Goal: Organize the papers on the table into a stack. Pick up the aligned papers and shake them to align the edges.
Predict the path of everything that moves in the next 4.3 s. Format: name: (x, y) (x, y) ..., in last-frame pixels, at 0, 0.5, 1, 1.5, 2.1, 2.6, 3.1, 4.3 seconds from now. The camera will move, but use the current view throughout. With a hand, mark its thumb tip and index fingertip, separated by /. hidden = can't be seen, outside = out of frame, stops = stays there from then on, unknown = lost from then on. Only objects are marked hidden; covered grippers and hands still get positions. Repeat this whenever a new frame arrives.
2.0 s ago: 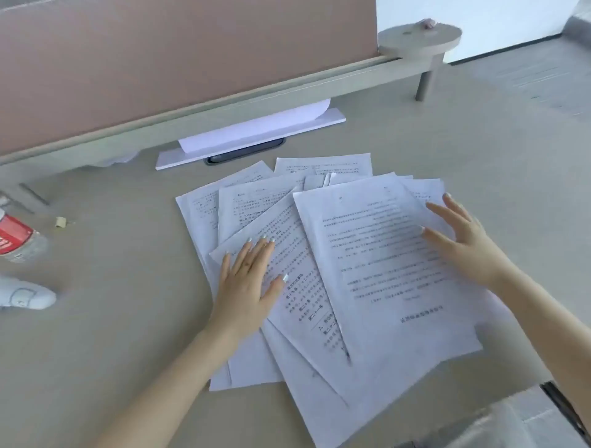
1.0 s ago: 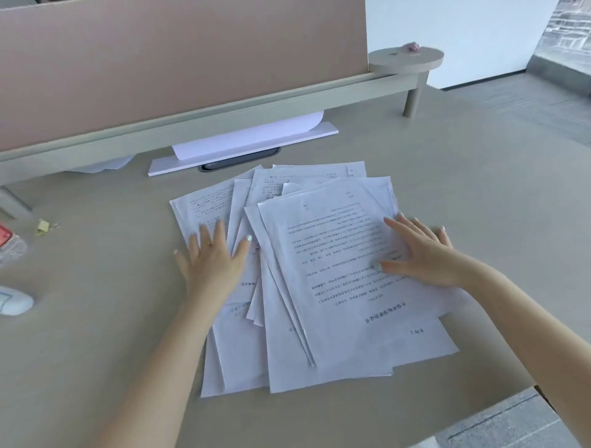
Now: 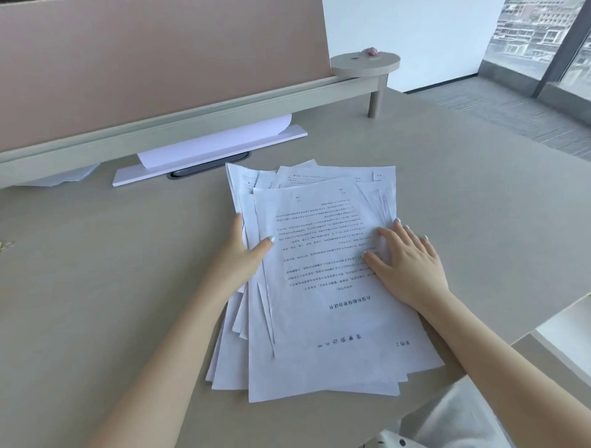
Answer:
stack of printed white papers: (319, 282) (322, 291) (325, 279) (344, 159) (390, 123) (383, 116) (395, 141) (403, 92)
left hand: (271, 234)/(240, 207) (256, 233)/(254, 245) (271, 238)/(266, 231) (291, 161)/(289, 137) (328, 41)/(321, 23) (314, 51)/(310, 76) (331, 34)/(338, 46) (321, 35)/(321, 43)
right hand: (365, 249)/(374, 226) (361, 254)/(367, 229) (361, 253)/(369, 230) (404, 135)/(401, 137) (432, 86)/(430, 84) (426, 105)/(419, 102) (450, 72)/(444, 72) outside/(480, 5)

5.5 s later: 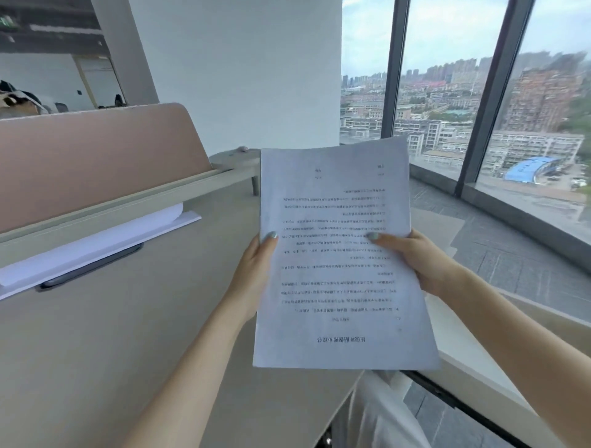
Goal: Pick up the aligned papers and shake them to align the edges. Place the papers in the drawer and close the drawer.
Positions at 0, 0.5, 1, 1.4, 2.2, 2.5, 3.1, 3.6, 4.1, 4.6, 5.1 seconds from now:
stack of printed white papers: (337, 259) (480, 288) (515, 286) (588, 330) (495, 332) (484, 344) (500, 339) (500, 339) (500, 339) (500, 339) hidden
light wooden drawer: (485, 356) (485, 356) (485, 356) (485, 356) (485, 356) (485, 356) (485, 356) (549, 333) (510, 322) (466, 309) (448, 298)
left hand: (278, 233)/(287, 227) (397, 266)/(409, 264) (468, 292)/(468, 277) (489, 376)/(467, 349) (469, 412)/(450, 363) (469, 424)/(454, 366) (490, 378)/(469, 326) (439, 278)/(435, 252) (421, 278)/(422, 259) stops
right hand: (367, 241)/(355, 232) outside/(538, 264) (566, 348)/(561, 335) outside (554, 360)/(550, 361) (543, 373)/(544, 378) (583, 352)/outside outside outside/(573, 404) (448, 380)/(459, 331) (397, 356)/(401, 310)

